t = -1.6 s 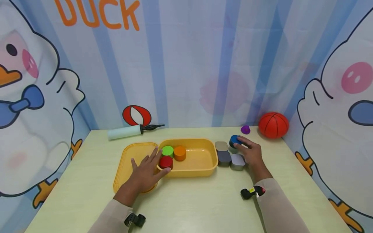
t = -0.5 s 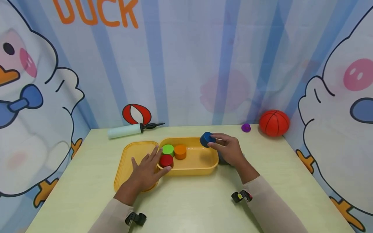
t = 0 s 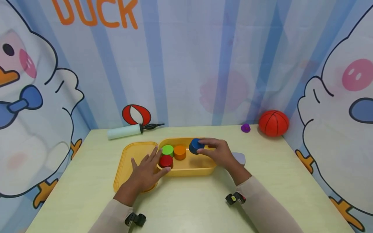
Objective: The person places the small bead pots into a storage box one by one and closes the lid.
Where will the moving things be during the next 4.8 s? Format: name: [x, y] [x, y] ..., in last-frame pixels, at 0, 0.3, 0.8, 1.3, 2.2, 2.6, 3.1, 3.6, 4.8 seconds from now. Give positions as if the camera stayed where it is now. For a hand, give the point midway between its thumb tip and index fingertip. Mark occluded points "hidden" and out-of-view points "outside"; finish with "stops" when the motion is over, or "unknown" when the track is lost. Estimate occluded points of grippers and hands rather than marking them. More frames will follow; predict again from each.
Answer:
round blue bead pot: [196, 146] [193, 150] [187, 157] [184, 161] [179, 162] stops
right hand: [197, 144] [193, 147] [187, 154] [184, 158] [186, 155] [192, 149] [201, 147] [215, 146] [234, 155]

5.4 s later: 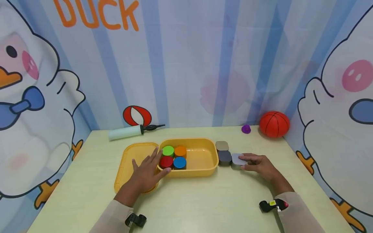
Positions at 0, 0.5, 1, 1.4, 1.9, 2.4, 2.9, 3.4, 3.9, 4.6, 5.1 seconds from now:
square light gray bead pot: [238, 161] [239, 160] [241, 156] [241, 151] [232, 146] [218, 143] [203, 146] [199, 148] [195, 152] stops
right hand: [235, 158] [236, 157] [240, 152] [240, 148] [232, 144] [218, 141] [203, 143] [200, 146] [197, 148] stops

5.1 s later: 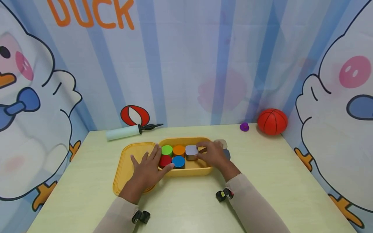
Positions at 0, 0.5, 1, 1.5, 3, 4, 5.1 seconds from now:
square dark gray bead pot: [227, 154] [227, 154] [227, 154] [227, 154] [223, 155] [228, 154] [208, 146]
right hand: [195, 148] [195, 147] [203, 144] [214, 145] [221, 152] [228, 149] [212, 145]

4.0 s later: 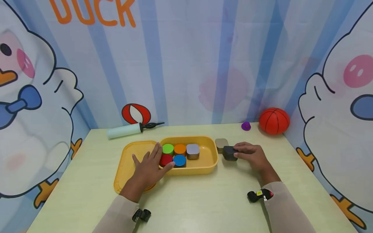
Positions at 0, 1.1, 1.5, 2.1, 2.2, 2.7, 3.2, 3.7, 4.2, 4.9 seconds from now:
square dark gray bead pot: [230, 153] [211, 147] [206, 149] [201, 154] [201, 156] [199, 159] [197, 159] [195, 160] stops
right hand: [230, 148] [213, 144] [208, 145] [203, 150] [202, 152] [199, 155] stops

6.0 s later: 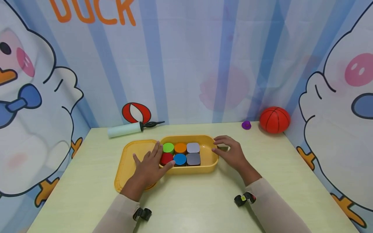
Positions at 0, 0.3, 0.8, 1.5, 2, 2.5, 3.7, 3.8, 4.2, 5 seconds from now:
square beige bead pot: [222, 145] [222, 145] [222, 145] [222, 145] [221, 144] [224, 146] [226, 140] [226, 139] [219, 138] [210, 145]
right hand: [211, 145] [216, 143] [221, 141] [220, 142] [221, 142] [223, 142] [226, 137] [226, 136] [220, 137] [210, 141]

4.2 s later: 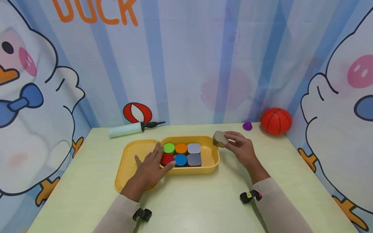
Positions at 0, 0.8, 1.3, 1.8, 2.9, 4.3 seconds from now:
square beige bead pot: [220, 139] [211, 146] [208, 149] [207, 152] stops
right hand: [221, 137] [211, 142] [209, 147] [209, 149] [208, 149] [196, 153]

